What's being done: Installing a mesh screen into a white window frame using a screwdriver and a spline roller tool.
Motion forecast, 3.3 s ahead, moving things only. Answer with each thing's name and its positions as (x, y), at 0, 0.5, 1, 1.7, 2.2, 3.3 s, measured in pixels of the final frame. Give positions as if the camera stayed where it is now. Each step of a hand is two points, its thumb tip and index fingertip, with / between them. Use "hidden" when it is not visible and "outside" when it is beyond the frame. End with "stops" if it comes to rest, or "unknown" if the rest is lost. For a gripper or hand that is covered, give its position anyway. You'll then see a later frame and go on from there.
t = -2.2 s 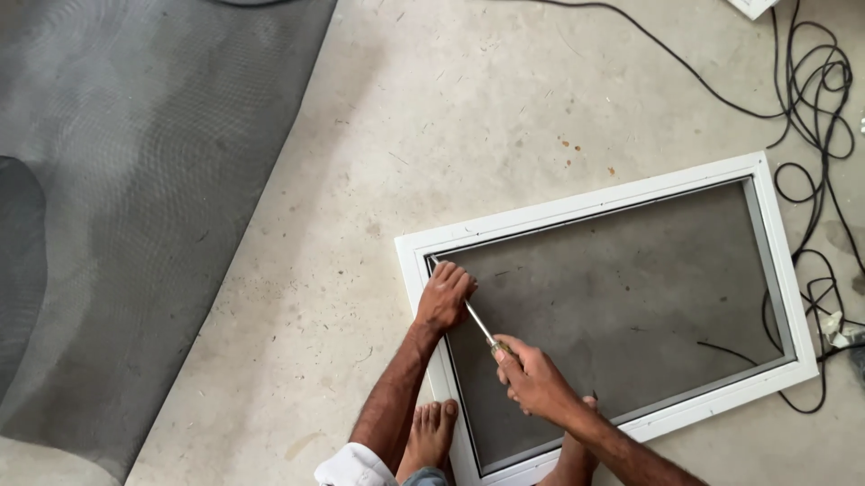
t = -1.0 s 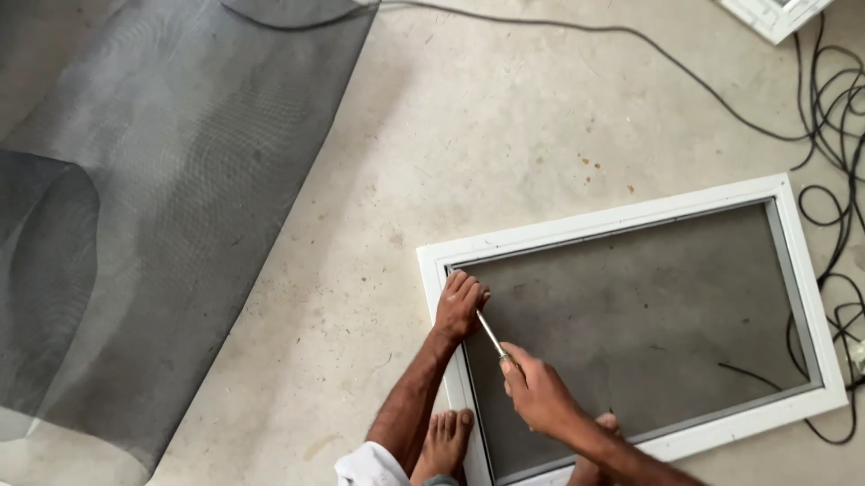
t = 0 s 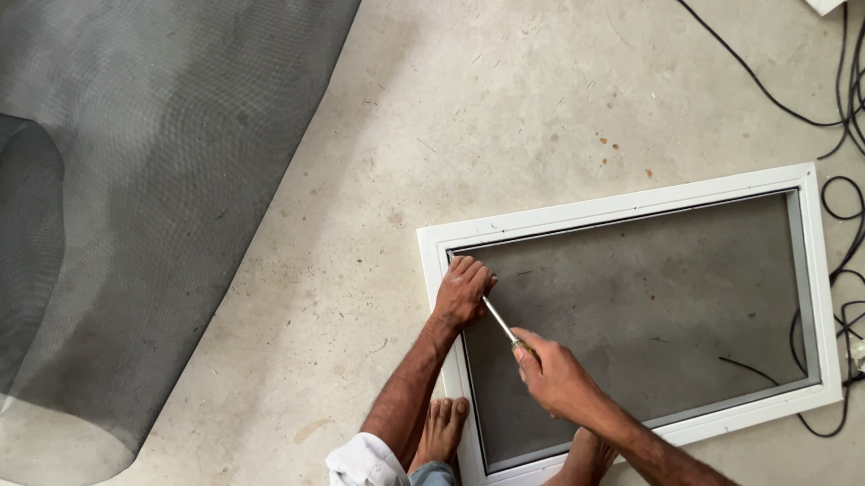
long screwdriver with yellow handle: (503, 325) (494, 297) (492, 361) (502, 407) (472, 396) (471, 371)
left hand: (493, 278)/(485, 281) (482, 260)/(480, 272) (436, 296)/(433, 278) (438, 337)/(423, 348) (448, 313)/(455, 328) (440, 300)/(451, 311)
right hand: (515, 351)/(511, 332) (508, 308)/(499, 309) (503, 394)/(496, 372) (506, 446)/(501, 422) (483, 439)/(485, 411) (476, 403)/(474, 389)

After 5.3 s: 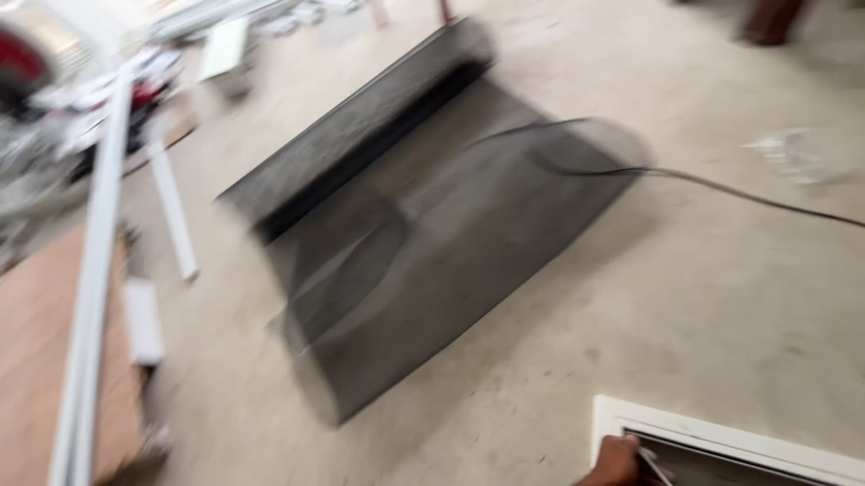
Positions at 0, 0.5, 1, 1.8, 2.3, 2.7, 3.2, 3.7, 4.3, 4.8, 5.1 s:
long screwdriver with yellow handle: hidden hidden outside outside outside (621, 485) outside outside outside outside outside
left hand: (634, 430)/(648, 452) (541, 421)/(559, 436) (587, 413)/(599, 438) (600, 415)/(609, 441) (604, 418)/(615, 444) (608, 423)/(617, 447) (606, 444)/(607, 462) outside/(544, 466) outside/(596, 473) outside/(510, 482) outside/(552, 451)

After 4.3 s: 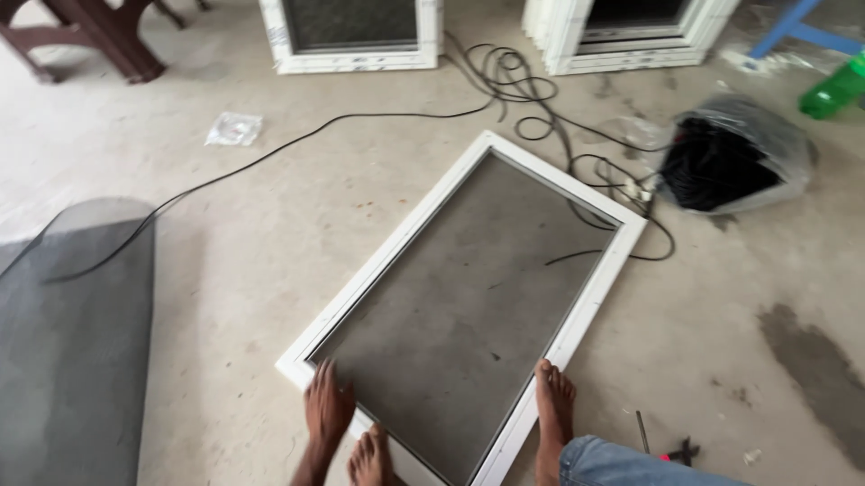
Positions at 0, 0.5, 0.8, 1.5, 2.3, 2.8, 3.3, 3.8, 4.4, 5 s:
long screwdriver with yellow handle: (643, 435) (626, 393) (604, 308) (556, 197) (525, 173) (527, 176) (524, 155) (499, 170) (507, 180) (504, 146)
left hand: (351, 380)/(330, 359) (351, 425)/(327, 433) (333, 399)/(309, 384) (339, 331)/(330, 331) (506, 155)/(503, 163) (502, 159)/(498, 165) (494, 164)/(505, 164) (489, 186)/(497, 192) (497, 174)/(502, 185) (486, 166)/(499, 170)
right hand: (542, 366)/(543, 370) (624, 424)/(626, 418) (616, 335)/(619, 327) (566, 210)/(570, 204) (533, 190)/(530, 186) (539, 192)/(533, 186) (537, 158)/(530, 157) (507, 194)/(510, 197) (514, 196)/(513, 193) (508, 150)/(505, 156)

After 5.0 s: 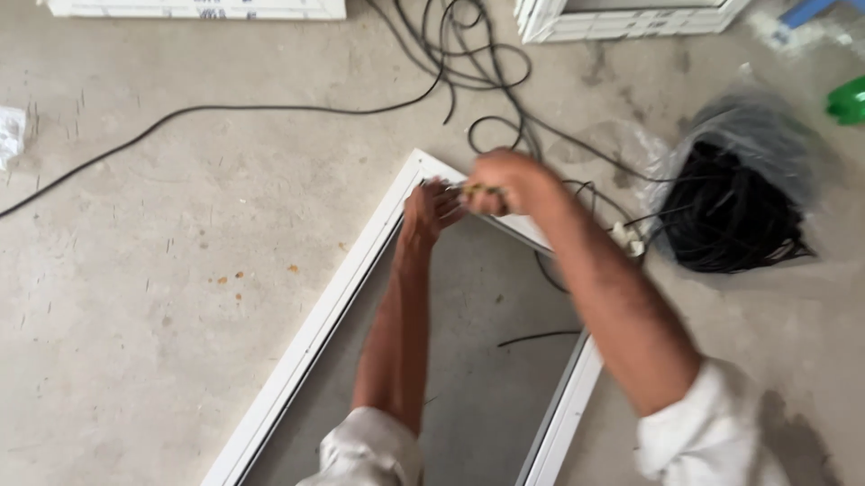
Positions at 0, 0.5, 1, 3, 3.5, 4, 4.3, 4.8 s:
white window frame with mesh screen: (435, 371) (435, 371) (435, 371) (435, 371) (435, 371) (435, 371) (298, 466) (347, 431)
long screwdriver with yellow handle: (462, 190) (542, 249) outside hidden hidden outside stops
left hand: (432, 190)/(450, 194) (342, 447)/(357, 419) outside outside outside outside outside outside
right hand: (469, 190)/(464, 203) (580, 336)/(590, 313) outside (495, 482)/(503, 466) unknown

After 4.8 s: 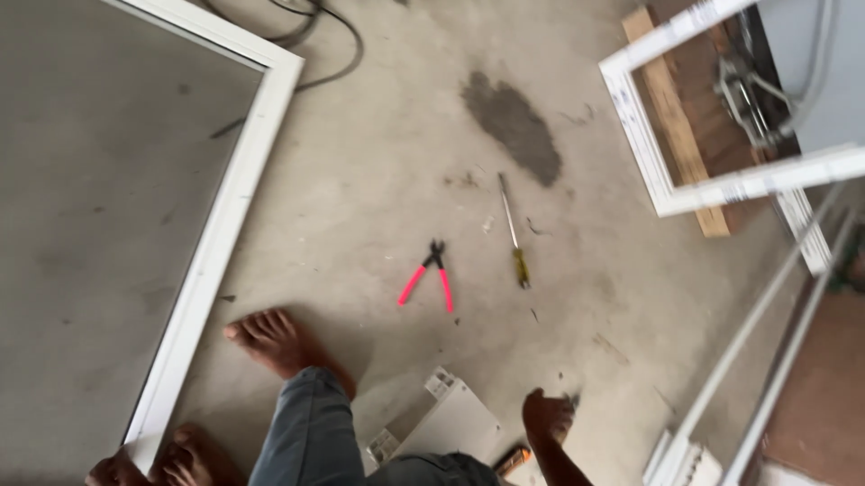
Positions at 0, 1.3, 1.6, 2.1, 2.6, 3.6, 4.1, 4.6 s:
white window frame with mesh screen: (88, 216) (37, 250) (11, 226) outside stops
spline roller with wooden handle: (568, 405) (141, 300) (129, 317) (23, 423) outside outside outside outside
left hand: (208, 412)/(182, 397) outside outside outside outside outside outside outside
right hand: (517, 383)/(525, 376) (175, 293)/(165, 274) (155, 304)/(145, 290) (47, 409)/(53, 387) outside outside outside outside

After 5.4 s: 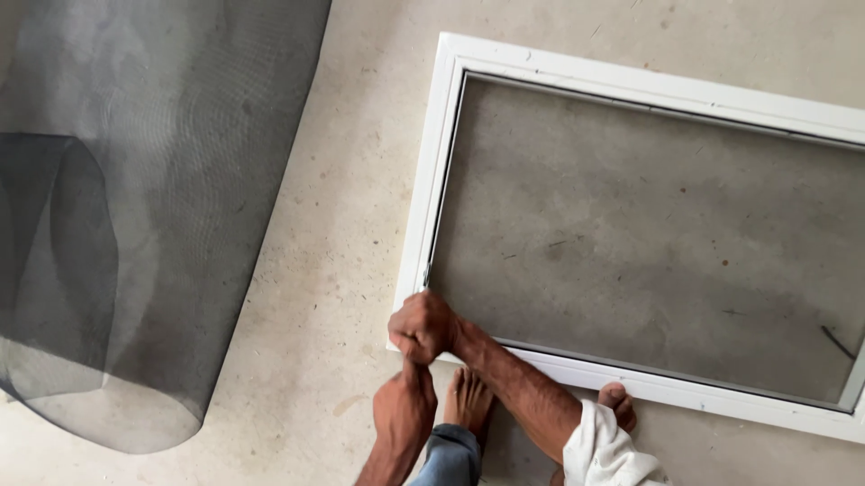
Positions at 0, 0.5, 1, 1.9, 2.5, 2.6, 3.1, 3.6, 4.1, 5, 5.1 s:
spline roller with wooden handle: (424, 294) (441, 234) (376, 387) (421, 326) (438, 214) (439, 200) (446, 120) (402, 346) (380, 397) (411, 361) (412, 362)
left hand: (424, 369)/(405, 336) (427, 304)/(418, 289) (359, 365)/(354, 361) (417, 392)/(400, 358) (430, 271)/(414, 234) (432, 253)/(418, 219) (449, 166)/(435, 140) (389, 408)/(374, 368) (365, 399)/(359, 388) (397, 419)/(390, 387) (399, 421)/(397, 389)
right hand: (398, 335)/(419, 333) (399, 265)/(423, 272) (368, 425)/(369, 403) (408, 335)/(414, 343) (423, 219)/(414, 242) (424, 203)/(415, 225) (428, 131)/(421, 146) (388, 349)/(388, 361) (375, 444)/(374, 429) (406, 364)/(398, 381) (406, 364)/(399, 382)

